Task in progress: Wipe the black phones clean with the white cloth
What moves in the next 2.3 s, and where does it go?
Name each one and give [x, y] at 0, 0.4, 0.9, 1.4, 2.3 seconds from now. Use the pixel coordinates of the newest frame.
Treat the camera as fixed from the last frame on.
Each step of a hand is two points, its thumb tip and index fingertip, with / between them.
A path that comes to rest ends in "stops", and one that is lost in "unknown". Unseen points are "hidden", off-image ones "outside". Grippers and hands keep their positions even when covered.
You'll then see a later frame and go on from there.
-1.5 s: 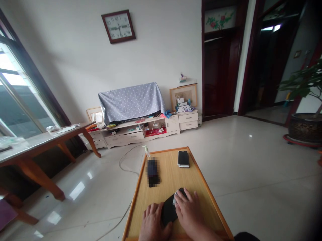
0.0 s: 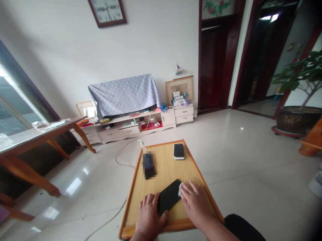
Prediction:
small white cloth: [181, 190] [174, 195] [173, 192] [170, 190] hidden
left hand: [164, 213]/[160, 194] [164, 215]/[159, 195] [163, 214]/[159, 194] [163, 215]/[158, 195] [158, 214]/[152, 194]
right hand: [183, 196]/[179, 188] [175, 200]/[170, 193] [173, 199]/[170, 191] [171, 196]/[167, 189] [156, 207]/[151, 200]

